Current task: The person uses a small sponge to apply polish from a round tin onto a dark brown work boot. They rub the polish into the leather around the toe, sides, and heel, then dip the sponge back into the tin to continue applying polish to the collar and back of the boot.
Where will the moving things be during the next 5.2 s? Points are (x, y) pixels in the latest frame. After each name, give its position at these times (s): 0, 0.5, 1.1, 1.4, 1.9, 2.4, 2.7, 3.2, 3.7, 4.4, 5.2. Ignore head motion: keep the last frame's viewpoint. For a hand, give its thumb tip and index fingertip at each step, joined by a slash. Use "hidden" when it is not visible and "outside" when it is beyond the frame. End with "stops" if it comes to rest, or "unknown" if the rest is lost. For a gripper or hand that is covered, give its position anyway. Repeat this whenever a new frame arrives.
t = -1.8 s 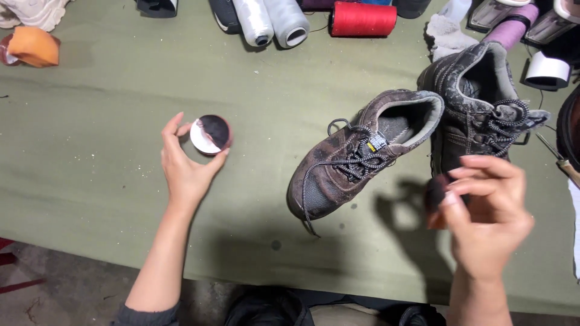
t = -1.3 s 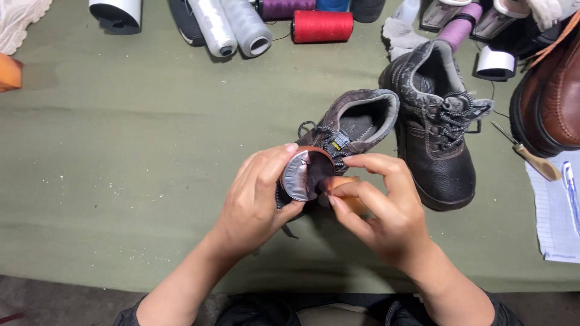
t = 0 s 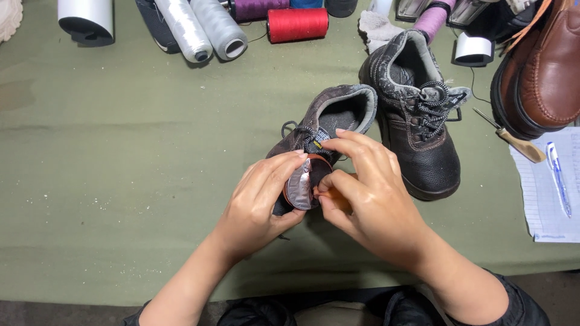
round shoe polish tin: (308, 181) (305, 187) (306, 188) (305, 187) (305, 189) (308, 190) (311, 194) (313, 182) (314, 189) (321, 183) (341, 204)
small polish-stained orange sponge: (330, 191) (328, 180) (331, 181) (359, 162) (335, 180) (368, 159) (360, 162) (351, 188) (328, 193) (344, 173) (370, 189)
left hand: (300, 197)/(302, 161) (303, 203)/(301, 165) (304, 208)/(303, 165) (299, 207)/(302, 165) (303, 206)/(305, 163) (299, 213)/(306, 166) (310, 220)/(308, 166) (317, 205)/(290, 159) (329, 216)/(295, 164) (344, 206)/(288, 174) (365, 237)/(305, 197)
right hand: (322, 194)/(330, 191) (321, 179)/(323, 194) (322, 185)/(328, 197) (346, 173)/(352, 179) (325, 188)/(334, 199) (358, 182)/(364, 179) (356, 178)/(356, 178) (360, 188)/(363, 184) (334, 184)/(336, 181) (358, 167)/(362, 167) (388, 170)/(391, 172)

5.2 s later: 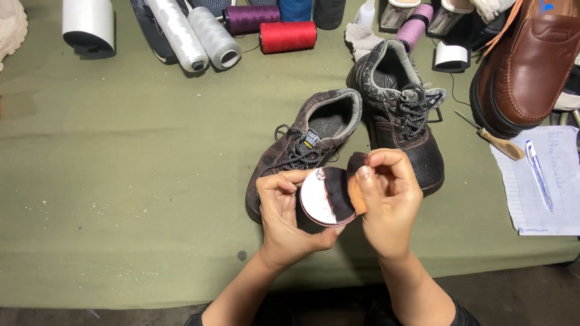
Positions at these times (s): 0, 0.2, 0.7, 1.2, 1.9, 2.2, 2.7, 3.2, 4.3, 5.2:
round shoe polish tin: (328, 197) (339, 216) (336, 224) (320, 198) (315, 199) (314, 200) (312, 200) (309, 200) (308, 195) (310, 206)
small polish-stained orange sponge: (356, 183) (357, 180) (369, 167) (361, 189) (331, 190) (328, 189) (340, 192) (327, 213) (367, 180) (333, 179)
left hand: (351, 227)/(295, 191) (339, 247)/(301, 196) (333, 254)/(297, 199) (321, 219)/(288, 192) (319, 219)/(286, 196) (319, 221)/(286, 196) (312, 222)/(276, 198) (312, 220)/(273, 201) (308, 218)/(272, 195) (313, 230)/(273, 199)
right hand: (372, 164)/(374, 167) (358, 164)/(360, 162) (373, 152)/(374, 148) (356, 187)/(358, 184) (328, 193)/(339, 193) (325, 199)/(336, 197) (344, 188)/(356, 191) (332, 211)/(337, 211) (365, 177)/(367, 177) (330, 182)/(336, 181)

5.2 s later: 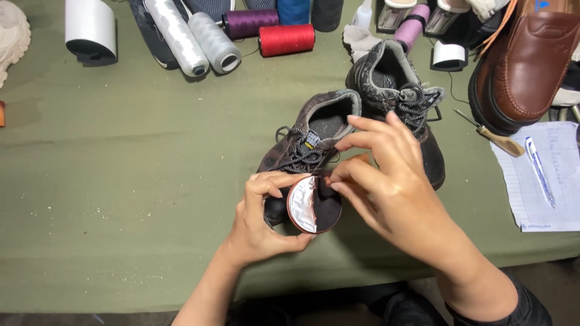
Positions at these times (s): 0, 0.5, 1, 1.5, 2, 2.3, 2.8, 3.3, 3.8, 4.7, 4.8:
round shoe polish tin: (314, 205) (311, 203) (275, 183) (149, 151) stops
small polish-stained orange sponge: (337, 177) (328, 184) (393, 153) (403, 195) (388, 192) (392, 194) (409, 206) (391, 193) (396, 201) (364, 192) (357, 190)
dark brown work boot: (304, 149) (304, 149) (304, 149) (304, 149) (304, 149) (304, 149) (303, 180) (298, 170) (287, 164) (281, 178) (280, 177)
left hand: (318, 229)/(278, 199) (316, 228)/(275, 197) (282, 209)/(240, 168) (162, 168)/(120, 140) (320, 190)/(287, 146) (323, 185)/(280, 127) (304, 204)/(270, 143) (310, 213)/(283, 128) (266, 187)/(292, 131) (322, 154)/(296, 133) (320, 155)/(296, 134)
right hand: (334, 181)/(340, 179) (322, 184)/(326, 194) (392, 154)/(398, 151) (411, 190)/(409, 185) (396, 186)/(392, 175) (401, 186)/(400, 183) (424, 199)/(424, 200) (401, 183)/(402, 185) (407, 190)/(405, 188) (371, 181)/(375, 182) (362, 184)/(368, 182)

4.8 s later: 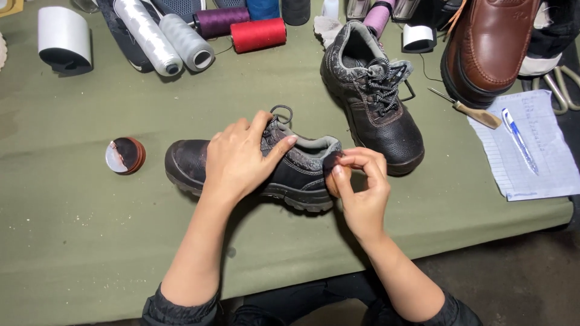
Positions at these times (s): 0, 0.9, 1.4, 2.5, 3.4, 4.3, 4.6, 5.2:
small polish-stained orange sponge: (333, 172) (334, 187) (332, 184) (332, 184) (329, 191) (351, 166) (349, 168) (355, 166)
right hand: (337, 165)/(343, 163) (325, 180)/(332, 180) (325, 175)/(333, 175) (322, 174)/(332, 174) (319, 186)/(326, 183) (346, 159)/(353, 160) (349, 164)/(356, 163) (346, 159)/(352, 159)

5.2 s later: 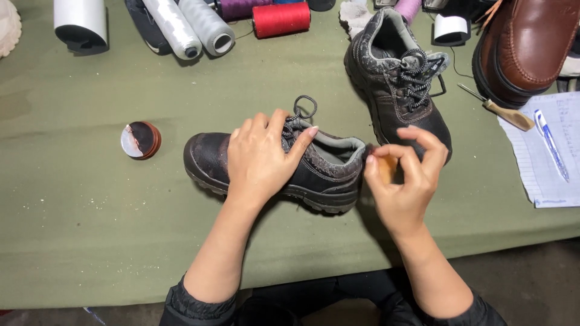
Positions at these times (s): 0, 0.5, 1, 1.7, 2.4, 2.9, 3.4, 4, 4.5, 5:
small polish-stained orange sponge: (382, 163) (382, 157) (376, 167) (361, 177) (355, 176) (366, 181) (372, 145) (369, 166) (359, 198) (354, 194)
left hand: (314, 133)/(286, 122) (313, 133)/(285, 123) (313, 134)/(285, 123) (305, 128)/(286, 120) (298, 124)/(286, 122) (300, 125)/(285, 123) (302, 124)/(285, 123) (296, 129)/(287, 134) (271, 117)/(293, 118) (279, 121)/(293, 120)
right hand: (372, 155)/(379, 155) (373, 150)/(380, 149) (363, 159)/(370, 159) (349, 168)/(352, 168) (338, 179)/(345, 179) (355, 172)/(362, 170) (375, 143)/(378, 143) (373, 163)/(375, 164) (349, 193)/(356, 188) (350, 190)/(358, 190)

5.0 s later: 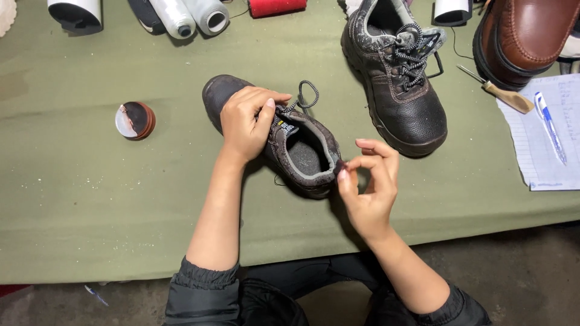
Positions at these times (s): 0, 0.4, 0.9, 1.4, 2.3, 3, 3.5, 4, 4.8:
small polish-stained orange sponge: (345, 174) (332, 193) (358, 167) (346, 170) (350, 151) (353, 165) (353, 160) (344, 155) (347, 164)
left hand: (271, 100)/(287, 100) (271, 102)/(286, 101) (261, 110)/(262, 75) (333, 197)/(259, 144) (330, 194)/(262, 150) (332, 195)/(262, 151) (330, 196)/(261, 151) (329, 197)/(262, 144) (330, 197)/(261, 144)
right hand: (342, 170)/(350, 170) (331, 187)/(338, 186) (361, 166)/(366, 159) (344, 170)/(347, 161) (338, 156)/(335, 154) (342, 171)/(342, 171) (338, 164)/(337, 162) (344, 158)/(344, 142) (339, 186)/(353, 149)

